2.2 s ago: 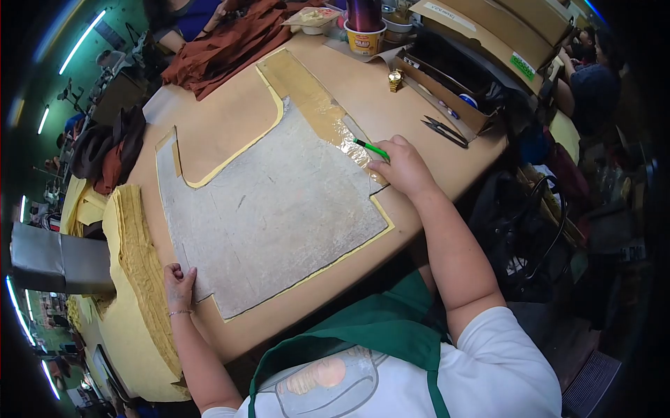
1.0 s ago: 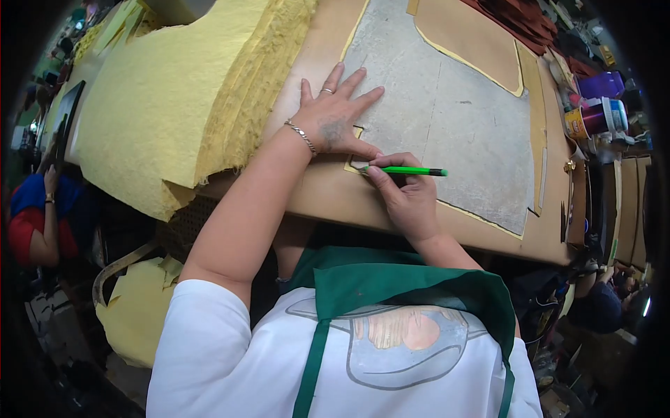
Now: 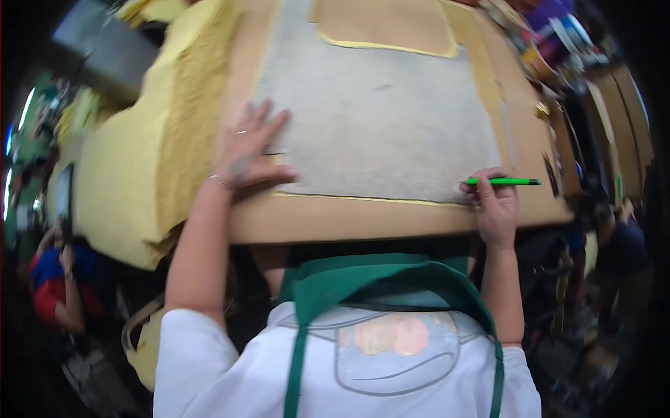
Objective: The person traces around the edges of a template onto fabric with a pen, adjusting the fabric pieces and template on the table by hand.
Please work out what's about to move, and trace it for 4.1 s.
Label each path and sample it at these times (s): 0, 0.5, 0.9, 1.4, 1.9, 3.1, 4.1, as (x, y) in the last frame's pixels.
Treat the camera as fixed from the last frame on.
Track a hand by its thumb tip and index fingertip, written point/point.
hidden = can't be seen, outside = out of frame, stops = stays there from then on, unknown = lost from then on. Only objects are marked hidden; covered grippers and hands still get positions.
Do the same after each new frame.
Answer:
green pencil: (500, 182) (313, 185) (450, 186) (541, 201) (523, 182) (528, 174) (462, 145)
left hand: (290, 179)/(285, 114) (289, 185)/(273, 121) (288, 187)/(276, 119) (284, 161)/(275, 114) (480, 204)/(487, 183) (479, 200)/(489, 182) (296, 118)/(287, 81)
right hand: (481, 177)/(482, 177) (288, 192)/(296, 186) (424, 192)/(429, 187) (530, 188)/(530, 191) (510, 172)/(513, 177) (515, 164)/(516, 170) (442, 144)/(444, 140)

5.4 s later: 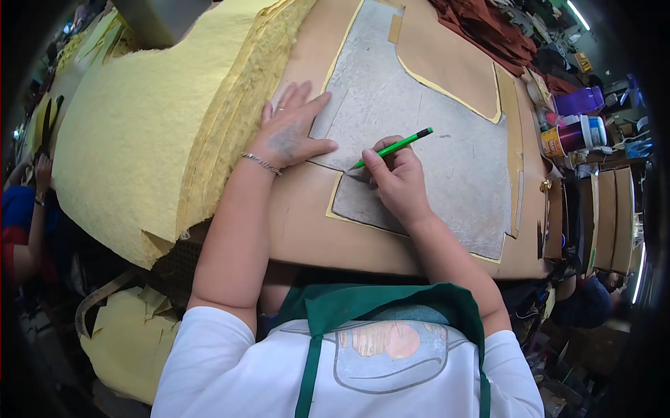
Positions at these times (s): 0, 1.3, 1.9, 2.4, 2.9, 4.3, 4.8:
green pencil: (392, 148) (539, 172) (416, 95) (413, 95) stops
left hand: (334, 153)/(327, 94) (333, 127)/(320, 86) (378, 23)/(351, 31) (371, 17)/(345, 21) (379, 9)/(368, 0) (384, 9)/outside (384, 9)/outside
right hand: (366, 154)/(370, 157) (525, 177)/(524, 173) (420, 104)/(427, 101) stops

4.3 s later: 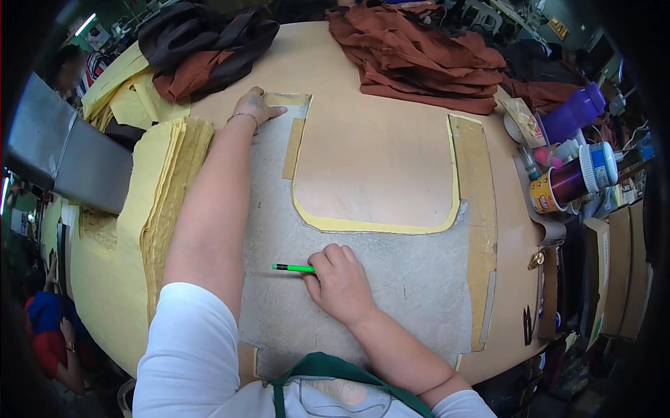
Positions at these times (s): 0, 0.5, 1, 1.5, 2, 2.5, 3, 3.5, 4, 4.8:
green pencil: (301, 269) (301, 268) (302, 268) (301, 268) (384, 235) (375, 246) (203, 296) (209, 299) (250, 118) (200, 292)
left hand: (285, 113)/(261, 93) (284, 112)/(262, 93) (285, 111)/(263, 93) (285, 112)/(265, 92) (299, 146)/(294, 131) (323, 239)/(289, 206) (321, 239)/(277, 210) (310, 238)/(277, 209) (309, 237)/(280, 206) (303, 240)/(273, 211)
right hand: (310, 275)/(316, 268) (310, 276)/(316, 268) (310, 275)/(316, 268) (310, 275)/(316, 267) (373, 231)/(362, 234) (384, 236)/(362, 235) (197, 307)/(208, 302) (207, 310)/(213, 302) (241, 128)/(246, 128) (199, 309)/(205, 302)

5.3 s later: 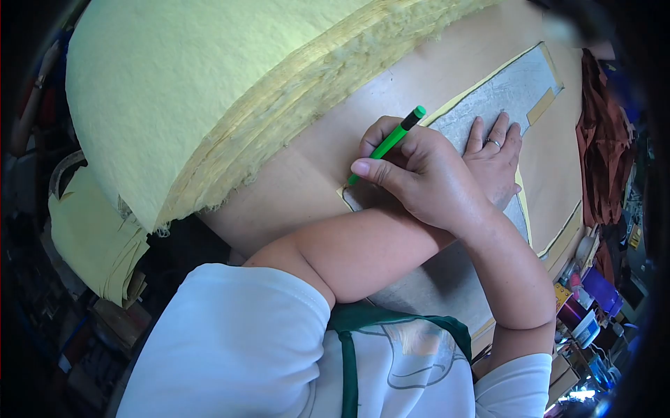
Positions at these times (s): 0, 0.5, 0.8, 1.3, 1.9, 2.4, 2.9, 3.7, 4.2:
green pencil: (385, 145) (547, 55) (584, 74) (569, 182) (582, 124) (568, 53) (578, 76) (582, 109) (574, 118)
right hand: (359, 165)/(367, 163) (538, 51)/(535, 51) (574, 64)/(570, 68) (573, 172)/(566, 171) (578, 110)/(575, 113) (558, 41)/(557, 46) (566, 62)/(566, 64) (575, 96)/(575, 101) (565, 105)/(568, 110)

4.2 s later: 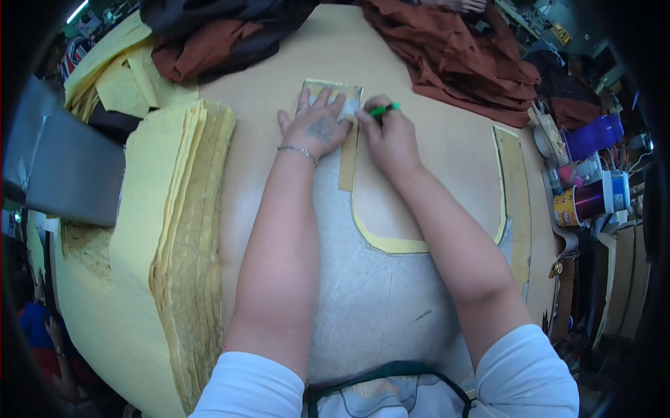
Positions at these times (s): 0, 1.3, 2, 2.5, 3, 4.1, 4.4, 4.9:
green pencil: (379, 111) (383, 238) (388, 116) (435, 244) (405, 217) (411, 208) (386, 189) (374, 200)
right hand: (359, 115)/(367, 113) (360, 229)/(368, 221) (365, 120)/(372, 120) (404, 254)/(409, 244) (380, 228)/(385, 224) (384, 211)/(390, 209) (358, 206)/(367, 205) (362, 220)/(372, 217)

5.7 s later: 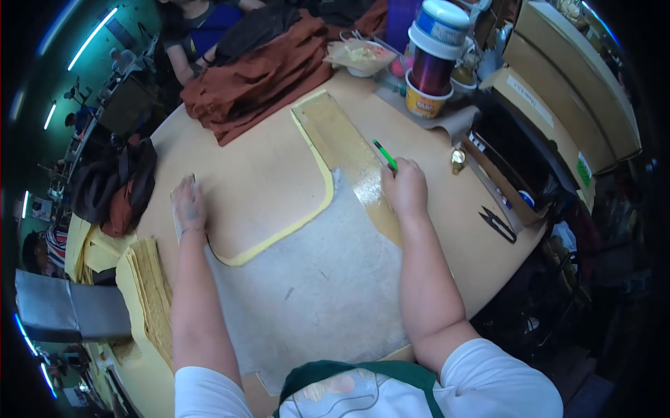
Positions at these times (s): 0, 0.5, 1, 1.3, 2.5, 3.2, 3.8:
green pencil: (387, 158) (387, 158) (334, 186) (239, 234) (289, 93) (242, 227) (328, 166)
grey U-shaped template: (306, 301) (319, 288) (319, 302) stops
left hand: (205, 185)/(196, 174) (326, 182)/(316, 160) (351, 258)/(344, 228) (354, 262)/(343, 227) (356, 259)/(345, 226) (355, 263)/(338, 226) (361, 267)/(342, 228)
right hand: (387, 169)/(394, 168) (389, 169)/(394, 168) (319, 193)/(319, 197) (233, 254)/(236, 250) (290, 111)/(292, 106) (238, 247)/(240, 240) (325, 188)/(325, 181)

